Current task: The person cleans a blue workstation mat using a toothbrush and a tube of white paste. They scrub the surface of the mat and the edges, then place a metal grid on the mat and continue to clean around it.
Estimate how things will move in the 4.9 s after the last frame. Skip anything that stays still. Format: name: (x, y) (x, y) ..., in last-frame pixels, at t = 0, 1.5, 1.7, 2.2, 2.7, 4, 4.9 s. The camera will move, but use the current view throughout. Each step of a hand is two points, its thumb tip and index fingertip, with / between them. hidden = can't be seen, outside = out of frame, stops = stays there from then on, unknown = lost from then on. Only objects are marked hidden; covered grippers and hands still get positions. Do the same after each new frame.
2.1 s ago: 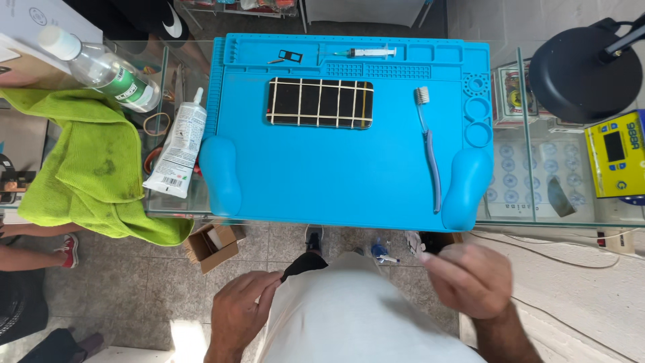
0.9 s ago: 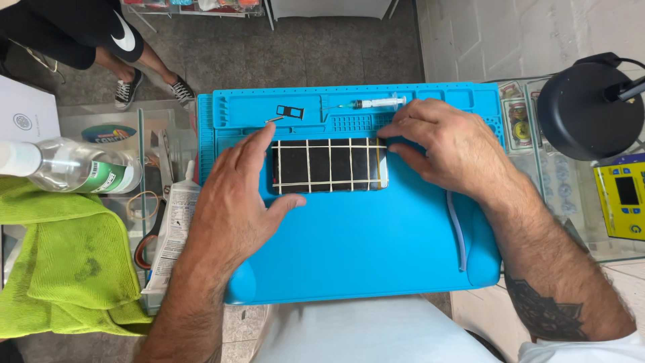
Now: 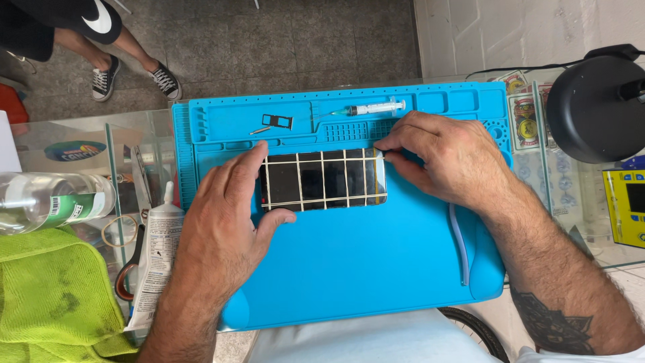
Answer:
left hand: (294, 216)/(261, 143) (293, 216)/(261, 144) (293, 216)/(262, 145) (292, 227)/(254, 141) (289, 227)/(252, 144) (294, 221)/(265, 145) (296, 234)/(280, 166)
right hand: (387, 154)/(382, 144) (387, 147)/(381, 144) (388, 147)/(382, 144) (398, 154)/(391, 140) (405, 154)/(397, 138) (406, 163)/(396, 146) (394, 183)/(390, 173)

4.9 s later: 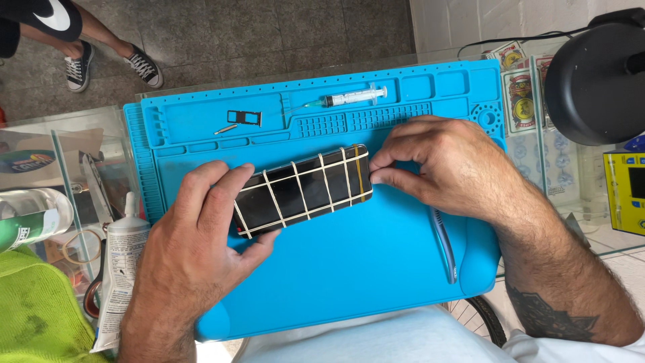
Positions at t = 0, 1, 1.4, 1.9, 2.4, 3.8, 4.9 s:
black smartphone wrapped in rubber bands: (301, 191) (310, 201) stops
left hand: (273, 239)/(248, 169) (278, 240)/(251, 170) (278, 242)/(254, 171) (279, 239)/(252, 170) (272, 226)/(245, 170) (280, 233)/(244, 179) (284, 236)/(219, 191)
right hand: (375, 180)/(371, 168) (384, 204)/(377, 191) (385, 211)/(378, 197) (387, 210)/(378, 196) (390, 201)/(380, 186) (389, 180)/(378, 169) (387, 178)/(378, 170)

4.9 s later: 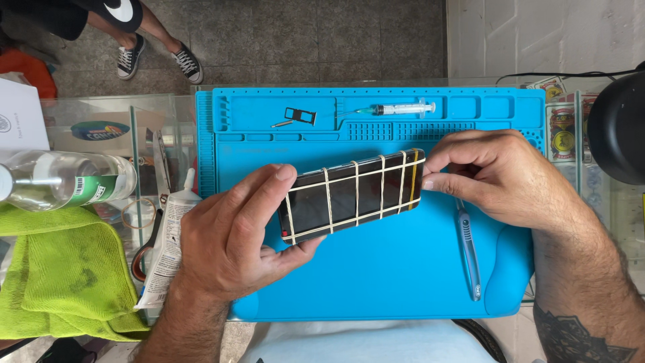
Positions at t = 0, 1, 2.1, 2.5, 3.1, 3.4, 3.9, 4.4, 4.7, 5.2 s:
black smartphone wrapped in rubber bands: (352, 197) (352, 194) (348, 183) stops
left hand: (326, 227)/(282, 175) (328, 227)/(282, 170) (315, 221)/(287, 138) (316, 231)/(276, 134) (305, 221)/(282, 144) (305, 222)/(288, 150) (305, 222)/(285, 151) (315, 223)/(296, 169) (315, 222)/(295, 167) (332, 261)/(310, 246)
right hand: (426, 187)/(418, 179) (426, 186)/(418, 179) (423, 192)/(420, 182) (412, 229)/(403, 144) (406, 222)/(394, 146) (405, 222)/(394, 147) (407, 221)/(394, 148) (404, 221)/(395, 145) (406, 222)/(396, 146) (394, 254)/(389, 264)

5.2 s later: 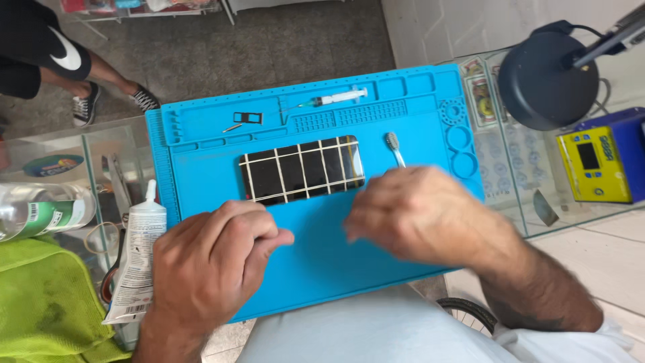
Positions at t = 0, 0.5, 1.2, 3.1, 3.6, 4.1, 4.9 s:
black smartphone wrapped in rubber bands: (302, 170) (302, 170) (311, 188) (521, 184) stops
blue-handled toothbrush: (401, 164) (401, 164) (401, 164) (401, 164) (409, 208) (422, 206) (440, 251)
left hand: (295, 237)/(272, 227) (321, 304)/(308, 292) (314, 309)/(304, 298) outside unknown
right hand: (353, 223)/(351, 234) (336, 229)/(331, 163) (323, 218)/(321, 160) (450, 207)/(458, 205) (414, 201)/(433, 190) (419, 201)/(434, 191) (444, 242)/(439, 219)

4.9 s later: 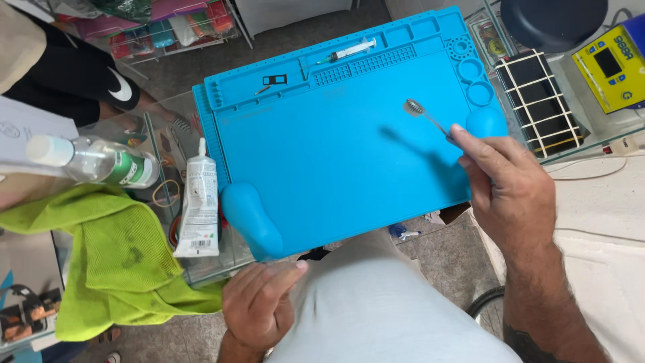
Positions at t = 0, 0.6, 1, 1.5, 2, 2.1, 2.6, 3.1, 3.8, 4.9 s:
blue-handled toothbrush: (453, 138) (373, 101) (334, 139) (427, 122) (410, 110) (323, 166) (296, 187) (360, 118) (286, 178) (251, 138)
left hand: (291, 281)/(305, 269) (312, 269)/(316, 254) (312, 263)/(313, 248) (310, 260)/(312, 244) (311, 259)/(313, 244) (310, 257)/(312, 243) (307, 256)/(311, 243) (306, 258)/(309, 244) stops
right hand: (463, 155)/(453, 129) (403, 142)/(386, 109) (370, 166)/(350, 140) (434, 160)/(423, 128) (420, 147)/(405, 115) (358, 195)/(332, 159) (353, 196)/(319, 170) (400, 153)/(374, 124) (344, 178)/(303, 163) (300, 154)/(264, 156)

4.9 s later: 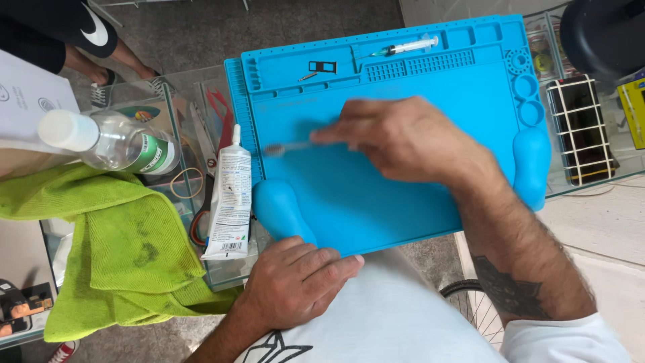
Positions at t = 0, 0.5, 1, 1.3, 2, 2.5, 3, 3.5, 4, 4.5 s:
blue-handled toothbrush: (324, 142) (343, 172) (335, 243) (341, 235) (365, 247) (347, 220) (368, 229) (342, 263) (379, 222) (377, 276)
left hand: (354, 270)/(359, 261) (355, 273)/(358, 262) (349, 269)/(355, 262) (347, 288)/(360, 272) (326, 308)/(326, 298) (323, 307)/(323, 301) (326, 326)/(325, 321) (302, 328)/(300, 324) (324, 285)/(292, 197) (322, 274)/(287, 198)
right hand: (356, 160)/(317, 157) (366, 168)/(331, 161) (374, 241)/(331, 223) (374, 243)/(331, 228) (398, 241)/(356, 226) (380, 238)/(348, 214) (391, 245)/(363, 224) (369, 289)/(328, 270) (408, 246)/(384, 218) (411, 292)/(378, 267)

